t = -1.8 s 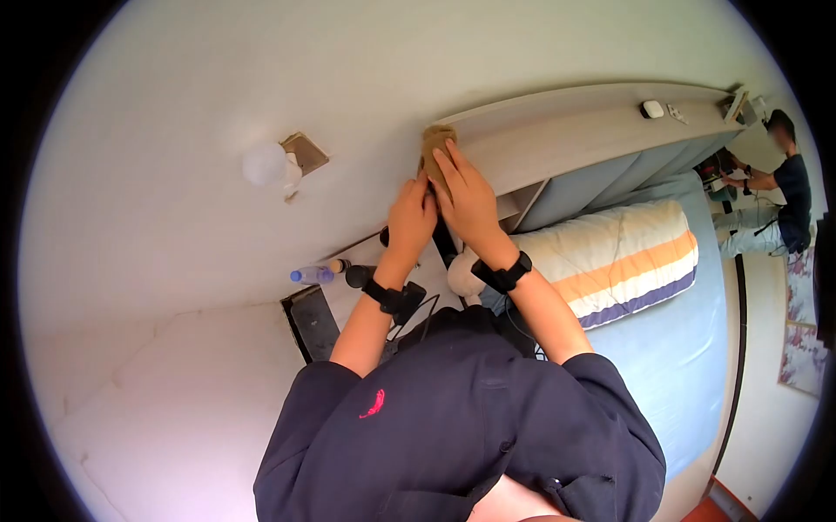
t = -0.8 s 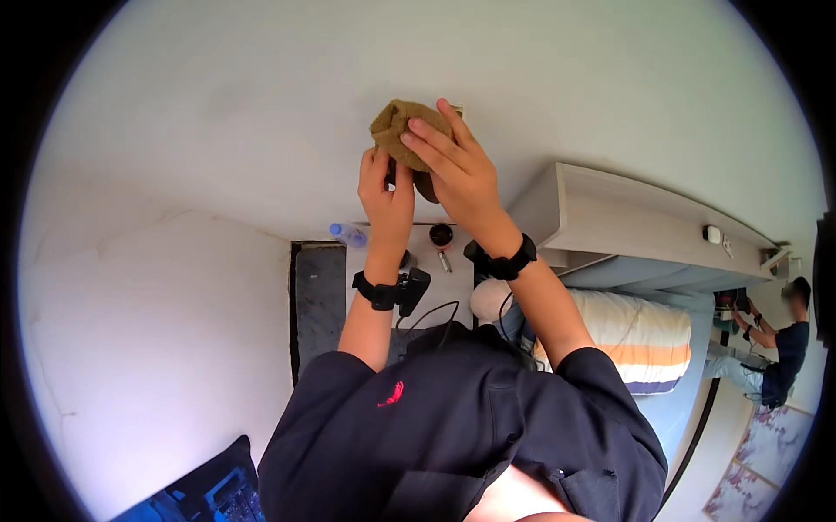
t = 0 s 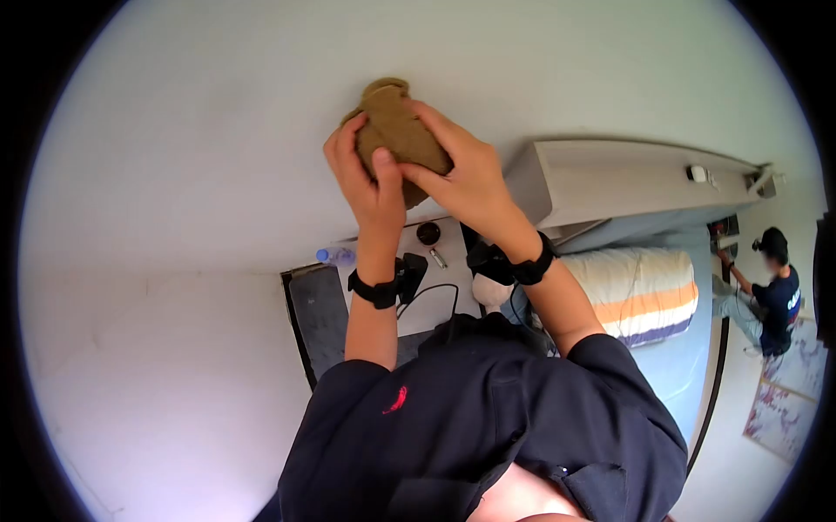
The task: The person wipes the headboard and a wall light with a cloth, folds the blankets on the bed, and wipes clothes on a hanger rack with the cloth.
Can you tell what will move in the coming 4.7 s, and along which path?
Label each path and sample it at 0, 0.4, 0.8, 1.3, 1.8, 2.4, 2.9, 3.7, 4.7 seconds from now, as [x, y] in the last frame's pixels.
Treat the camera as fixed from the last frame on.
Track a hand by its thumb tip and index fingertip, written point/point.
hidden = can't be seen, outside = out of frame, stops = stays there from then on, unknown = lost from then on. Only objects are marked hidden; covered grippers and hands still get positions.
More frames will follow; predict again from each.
olive-brown cloth: [393, 134] [397, 154] [502, 247] [547, 250] [559, 247] [595, 250] [561, 279] [576, 259] [579, 193]
left hand: [379, 147]/[361, 117] [379, 176]/[357, 147] [423, 203]/[393, 180] [430, 153]/[390, 143] [428, 135]/[376, 127] [417, 128]/[366, 128] [518, 283]/[508, 245] [571, 255]/[563, 245] [554, 172]/[540, 141]
right hand: [404, 163]/[411, 104] [426, 182]/[426, 148] [527, 262]/[528, 239] [563, 266]/[571, 244] [577, 267]/[581, 244] [610, 268]/[619, 248] [569, 296]/[585, 267] [599, 255]/[582, 247] [557, 179]/[547, 183]

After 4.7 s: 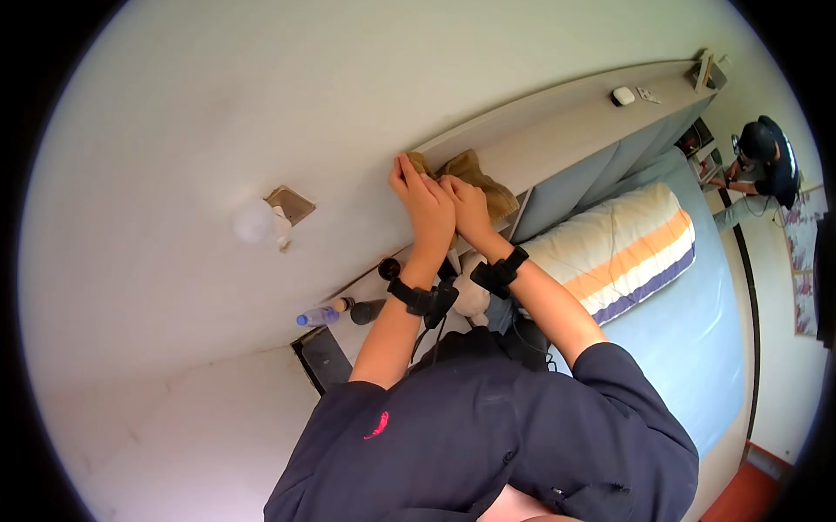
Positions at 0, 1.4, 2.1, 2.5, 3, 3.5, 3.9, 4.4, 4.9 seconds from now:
olive-brown cloth: [468, 181] [503, 267] [587, 172] [546, 151] [534, 145] [522, 147] [528, 146] [523, 150] [503, 188]
left hand: [425, 176]/[402, 154] [477, 284]/[480, 265] [505, 192]/[505, 179] [486, 200]/[496, 185] [512, 165]/[495, 137] [518, 172]/[501, 146] [520, 171]/[502, 145] [520, 175]/[500, 150] [509, 223]/[495, 204]
right hand: [440, 179]/[437, 186] [539, 267]/[532, 255] [665, 158]/[662, 139] [618, 158]/[611, 148] [549, 136]/[558, 108] unknown

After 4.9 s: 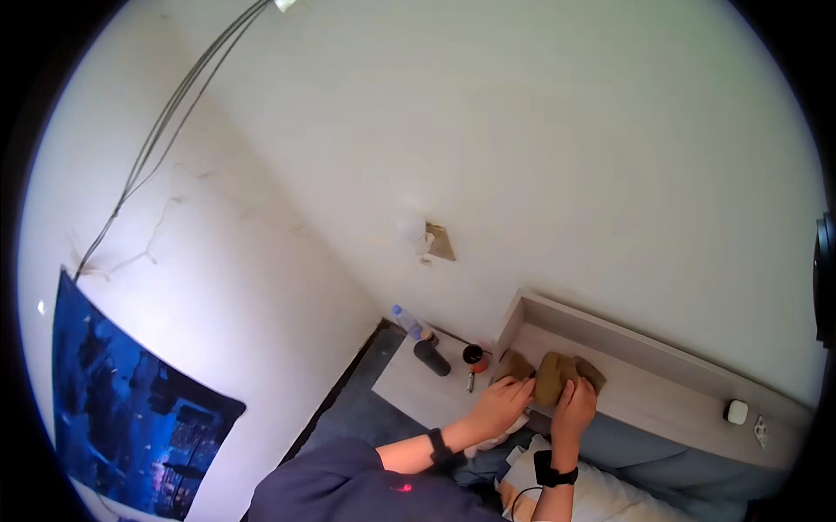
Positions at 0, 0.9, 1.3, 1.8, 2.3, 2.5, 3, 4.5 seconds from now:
olive-brown cloth: [553, 377] [486, 267] [490, 274] [493, 294] [489, 357] [504, 293] [500, 303] [469, 417]
left hand: [526, 400]/[531, 377] [386, 258]/[388, 238] [420, 243]/[396, 226] [435, 265]/[414, 253] [409, 317]/[410, 305] [403, 266]/[399, 259] [418, 251]/[414, 251] [419, 263]/[425, 270]
right hand: [569, 382]/[575, 377] [411, 238]/[420, 217] [411, 230]/[421, 212] [436, 271]/[438, 259] [426, 332]/[438, 312] [428, 276]/[430, 262] [446, 273]/[440, 257] [419, 386]/[435, 371]

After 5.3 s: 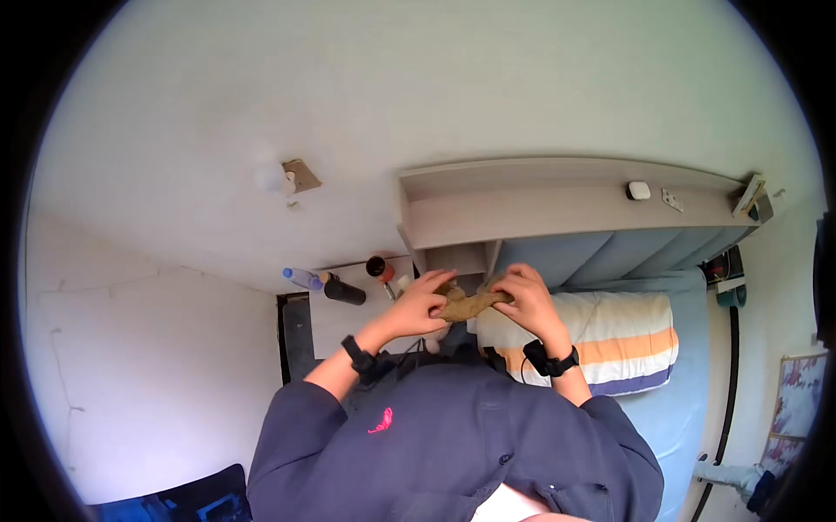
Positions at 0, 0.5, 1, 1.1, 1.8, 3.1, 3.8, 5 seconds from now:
olive-brown cloth: [470, 304] [472, 294] [513, 223] [520, 191] [512, 218] stops
striped blanket: [601, 341] [601, 341] [601, 341] [601, 341] [601, 341] [573, 345] [565, 447] [558, 484]
left hand: [440, 314]/[433, 307] [465, 314]/[465, 291] [460, 217]/[461, 198] [454, 188]/[456, 168] [449, 205]/[444, 176] [414, 342]/[399, 339] [523, 441]/[541, 423] [457, 440]/[467, 431]
right hand: [499, 302]/[497, 285] [527, 296]/[522, 280] [589, 209]/[586, 202] [612, 183]/[608, 174] [598, 198]/[597, 193] [501, 344]/[510, 335] [473, 521]/[474, 518] outside

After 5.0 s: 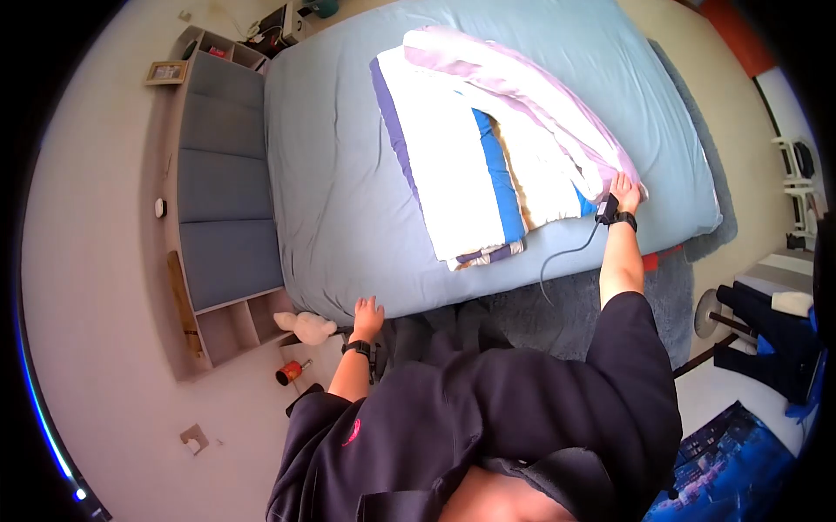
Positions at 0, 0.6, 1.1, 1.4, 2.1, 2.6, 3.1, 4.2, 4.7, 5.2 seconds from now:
striped blanket: [496, 146] [496, 142] [492, 150] [450, 165] [466, 165] [517, 144] [510, 157] [509, 151] [519, 197] [522, 186]
left hand: [380, 306]/[373, 296] [482, 243]/[475, 207] [458, 212]/[459, 208] [328, 338]/[325, 336] [399, 284]/[399, 292] [495, 267]/[491, 273] [524, 237]/[498, 221] [330, 313]/[310, 311] [361, 241]/[364, 235] [314, 279]/[307, 274]
right hand: [632, 180]/[629, 173] [540, 345]/[537, 344] [552, 368]/[549, 367] [549, 304]/[546, 303] [584, 260]/[579, 229] [629, 171]/[627, 169] [646, 231]/[645, 232] [711, 164]/[721, 154] [662, 109]/[664, 109] [773, 185]/[775, 179]

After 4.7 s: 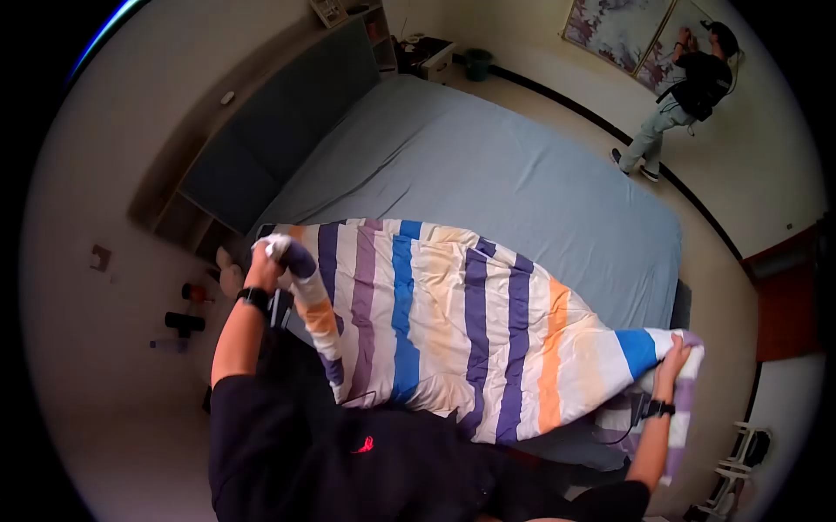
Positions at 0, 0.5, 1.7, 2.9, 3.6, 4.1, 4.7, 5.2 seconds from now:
striped blanket: [451, 326] [451, 301] [463, 267] [332, 221] [344, 247] [502, 302] stops
left hand: [270, 237]/[278, 235] [199, 225]/[197, 214] [214, 267]/[226, 267] [244, 117]/[252, 123] [195, 47]/[205, 51] [334, 310]/[345, 316] [320, 345]/[313, 336] [360, 362]/[358, 359]
right hand: [682, 331]/[684, 333] [747, 465]/[753, 458] [313, 421]/[322, 415] [108, 248]/[119, 242] [110, 186]/[134, 179] [226, 483]/[231, 485] outside outside

